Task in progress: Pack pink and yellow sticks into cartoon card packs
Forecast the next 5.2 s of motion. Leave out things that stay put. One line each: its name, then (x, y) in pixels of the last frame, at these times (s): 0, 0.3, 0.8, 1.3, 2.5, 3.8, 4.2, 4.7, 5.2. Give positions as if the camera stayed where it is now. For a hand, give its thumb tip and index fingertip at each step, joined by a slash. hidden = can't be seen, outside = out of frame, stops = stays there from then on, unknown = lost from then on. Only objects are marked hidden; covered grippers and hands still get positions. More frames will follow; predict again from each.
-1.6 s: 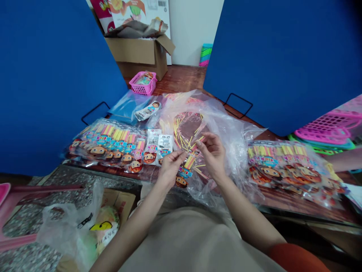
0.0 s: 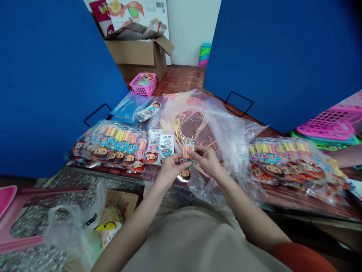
cartoon card pack: (186, 162) (183, 159) (186, 157) (185, 163) (183, 166) (184, 166) (184, 165) (183, 169) (251, 153)
left hand: (194, 163)/(190, 159) (188, 163)/(181, 155) (191, 165)/(180, 155) (186, 156)/(182, 154) (188, 158)/(185, 157) (189, 158)/(186, 157) (187, 156)/(185, 157) (185, 157)/(184, 159) (194, 153)/(189, 149)
right hand: (187, 152)/(193, 158) (185, 161)/(185, 154) (183, 160)/(184, 156) (183, 161)/(187, 159) (187, 155)/(189, 141) (187, 156)/(187, 141) (186, 154)/(188, 141) (185, 155)/(185, 154) (263, 132)/(261, 126)

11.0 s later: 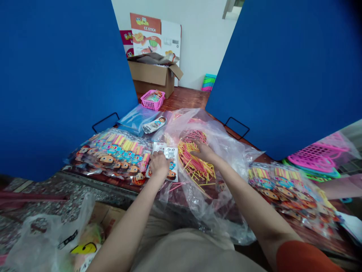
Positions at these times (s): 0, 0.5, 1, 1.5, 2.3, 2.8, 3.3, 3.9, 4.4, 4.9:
cartoon card pack: (157, 151) (159, 153) (160, 156) (163, 157) (192, 184) (196, 188) (196, 186) (195, 187) (199, 187) (194, 182)
bunch of pink sticks: hidden hidden hidden (208, 158) (213, 160) (210, 159) (204, 163) (198, 178) hidden hidden
left hand: (171, 158)/(161, 155) (166, 158)/(164, 157) (165, 148)/(165, 149) (170, 150)/(168, 154) (194, 170)/(192, 176) (200, 172)/(197, 176) (197, 169)/(197, 172) (199, 171)/(199, 172) (209, 184)/(204, 181) (203, 179)/(201, 177)
right hand: (192, 152)/(192, 140) (196, 161)/(195, 161) (199, 163)/(197, 162) (205, 156)/(207, 162) (218, 155)/(213, 158) (211, 155)/(206, 157) (211, 158)/(205, 153) (200, 170)/(201, 175) (206, 164)/(205, 170) (199, 173)/(199, 174)

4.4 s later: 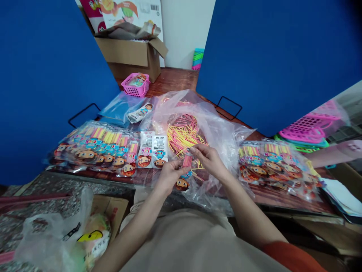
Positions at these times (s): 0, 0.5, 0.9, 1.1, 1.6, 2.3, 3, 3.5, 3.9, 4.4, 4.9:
cartoon card pack: (184, 173) (180, 169) (104, 147) (106, 149) stops
cartoon card pack: (145, 150) (145, 150) (145, 150) (145, 150) (145, 150) (146, 142) (145, 146) (167, 168) (174, 172) (177, 173) (179, 175)
bunch of pink sticks: hidden hidden hidden hidden hidden (193, 140) (196, 142) (199, 141) (199, 141) (201, 141) (196, 142)
left hand: (195, 169)/(192, 166) (189, 164)/(188, 163) (106, 144)/(101, 134) (104, 144)/(103, 135) (154, 151)/(155, 150) (156, 147)/(152, 146) (153, 137)/(153, 140) (171, 152)/(171, 158) (177, 158)/(177, 161) (178, 157)/(178, 163) (183, 158)/(182, 164)
right hand: (191, 150)/(191, 155) (184, 159)/(186, 160) (175, 160)/(174, 158) (180, 149)/(179, 147) (178, 147)/(182, 144) (188, 140)/(190, 145) (194, 140)/(191, 147) (198, 137)/(193, 142) (199, 136)/(196, 139) (202, 136)/(198, 139) (196, 138)/(190, 142)

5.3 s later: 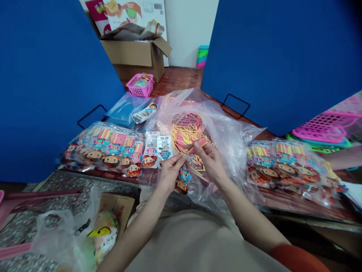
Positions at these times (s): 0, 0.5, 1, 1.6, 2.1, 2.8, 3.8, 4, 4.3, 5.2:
cartoon card pack: (184, 176) (181, 178) (178, 178) (178, 178) (182, 178) (185, 178) (181, 176) (186, 173) (192, 171) (277, 151)
bunch of pink sticks: (197, 146) (186, 165) hidden hidden hidden hidden hidden hidden hidden hidden
bunch of yellow sticks: hidden hidden (190, 138) (198, 135) (191, 143) (193, 155) hidden hidden hidden hidden
left hand: (187, 158)/(187, 161) (187, 160)/(187, 159) (180, 161)/(178, 164) (181, 160)/(180, 162) (186, 160)/(184, 160) (188, 160)/(186, 160) (183, 160)/(179, 161) (188, 160)/(182, 157) (197, 171)/(192, 164) (211, 167)/(206, 164)
right hand: (194, 145)/(187, 147) (190, 153)/(183, 152) (188, 143)/(188, 143) (194, 135)/(197, 140) (187, 147)/(193, 135) (202, 138)/(200, 142) (181, 164)/(183, 162) (184, 160)/(187, 159) (194, 157)/(195, 150) (281, 140)/(291, 124)

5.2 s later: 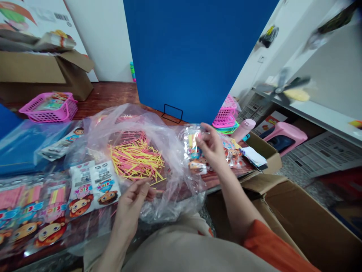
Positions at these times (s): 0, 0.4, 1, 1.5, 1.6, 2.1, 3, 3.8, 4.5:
cartoon card pack: (195, 150) (208, 149) hidden hidden hidden hidden hidden hidden hidden
cartoon card pack: (82, 190) (82, 190) (82, 190) (82, 183) (84, 183) (79, 197) (99, 196) (107, 204) (119, 203)
left hand: (151, 185)/(151, 181) (153, 186)/(151, 186) (89, 188)/(89, 187) (104, 183)/(92, 186) (105, 183)/(94, 185) (86, 189)/(92, 186) (101, 184)/(100, 195) (108, 187)/(110, 197) (121, 187)/(122, 188)
right hand: (196, 141)/(198, 127) (205, 144)/(204, 136) (144, 163)/(145, 163) (146, 167)/(147, 165) (147, 167)/(147, 165) (148, 166)/(152, 166) (147, 166)/(149, 167) (144, 161)/(147, 164) (135, 164)/(143, 168)

